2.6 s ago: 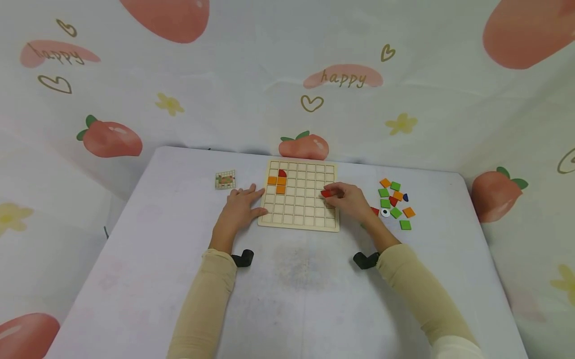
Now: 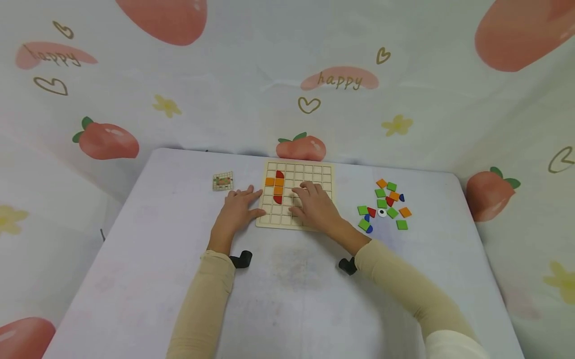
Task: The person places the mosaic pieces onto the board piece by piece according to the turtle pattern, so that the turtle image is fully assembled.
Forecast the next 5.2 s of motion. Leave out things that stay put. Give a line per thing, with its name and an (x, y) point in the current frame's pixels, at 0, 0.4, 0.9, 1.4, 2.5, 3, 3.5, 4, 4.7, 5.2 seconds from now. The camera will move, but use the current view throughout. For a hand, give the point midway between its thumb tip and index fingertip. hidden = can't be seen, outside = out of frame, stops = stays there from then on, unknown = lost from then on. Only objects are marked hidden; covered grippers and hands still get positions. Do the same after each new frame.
green square tile: (362, 210) (362, 210) (362, 210) (362, 210) (353, 206) (335, 195) (311, 191) (293, 188) (288, 190) (288, 190)
right hand: (289, 200) (304, 203) (328, 203) (354, 205) (352, 205) (333, 194) (308, 193) (288, 190) stops

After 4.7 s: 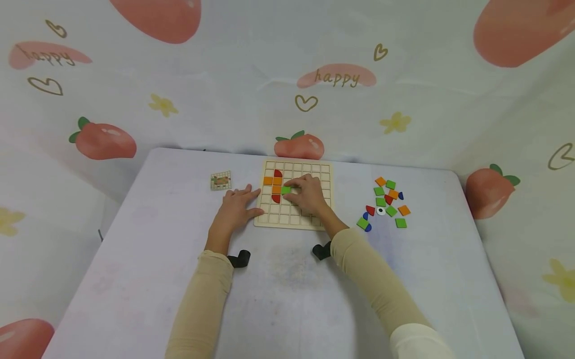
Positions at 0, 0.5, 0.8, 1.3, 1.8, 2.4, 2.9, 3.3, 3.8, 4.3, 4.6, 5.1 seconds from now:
red quarter-circle tile: (370, 210) (370, 210) (370, 210) (370, 210) (370, 210) (370, 210) (370, 210) (370, 209) (368, 206) (360, 193) (349, 188) (323, 185)
right hand: (281, 191) (282, 189) (284, 187) (292, 190) (315, 200) (355, 200) (369, 208) (370, 212) (367, 209) (355, 192) (344, 189) (319, 185)

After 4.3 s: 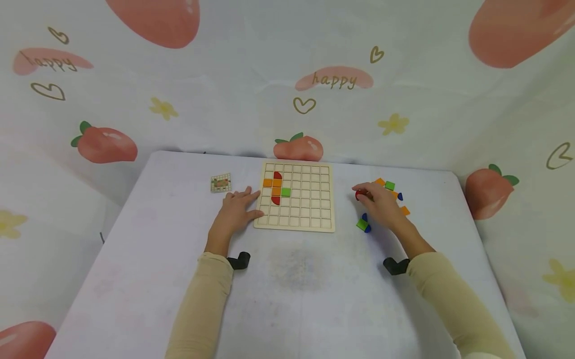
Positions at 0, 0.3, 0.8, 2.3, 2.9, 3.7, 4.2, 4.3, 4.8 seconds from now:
red quarter-circle tile: (358, 193) (347, 189) (322, 186) (287, 183) stops
right hand: (354, 193) (343, 190) (318, 186) (283, 182) (285, 181) (306, 183) (332, 183) (338, 183) (363, 183)

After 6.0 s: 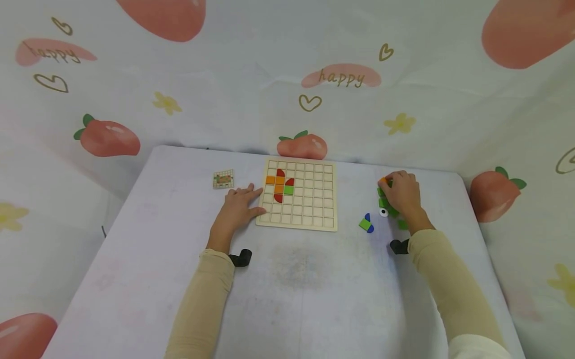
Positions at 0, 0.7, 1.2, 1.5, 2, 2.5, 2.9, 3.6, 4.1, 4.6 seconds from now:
orange square tile: (384, 181) (355, 177) (322, 182) (303, 192) (288, 196) stops
right hand: (384, 181) (352, 177) (319, 184) (300, 194) (284, 200) (284, 200) (286, 198) (311, 192) (340, 192) (365, 189)

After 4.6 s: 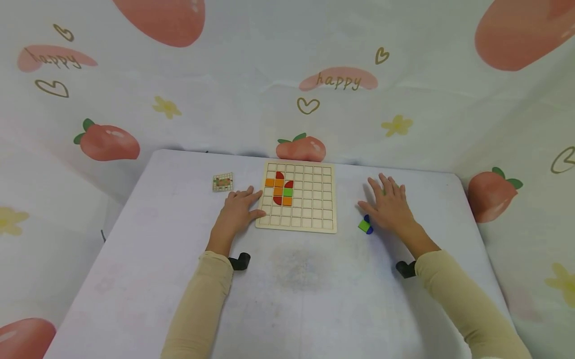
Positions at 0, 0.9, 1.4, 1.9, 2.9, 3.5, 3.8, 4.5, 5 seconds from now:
green square tile: (380, 193) (380, 194) (379, 194) (361, 187) (308, 182) (299, 184) stops
right hand: (364, 191) (380, 194) (380, 195) (360, 186) (306, 183) (296, 184) (295, 184) (297, 183) (306, 183)

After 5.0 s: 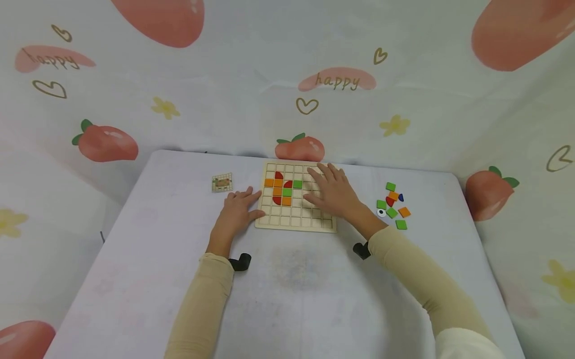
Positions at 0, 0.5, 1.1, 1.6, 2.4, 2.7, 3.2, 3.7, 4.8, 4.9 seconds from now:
blue semicircle tile: (366, 217) (366, 217) (366, 217) (366, 217) (364, 212) (357, 204) (334, 202) (311, 202) (285, 210) (285, 212)
right hand: (305, 183) (339, 188) (363, 205) (366, 215) (364, 213) (354, 208) (330, 203) (308, 202) (282, 212) (282, 213)

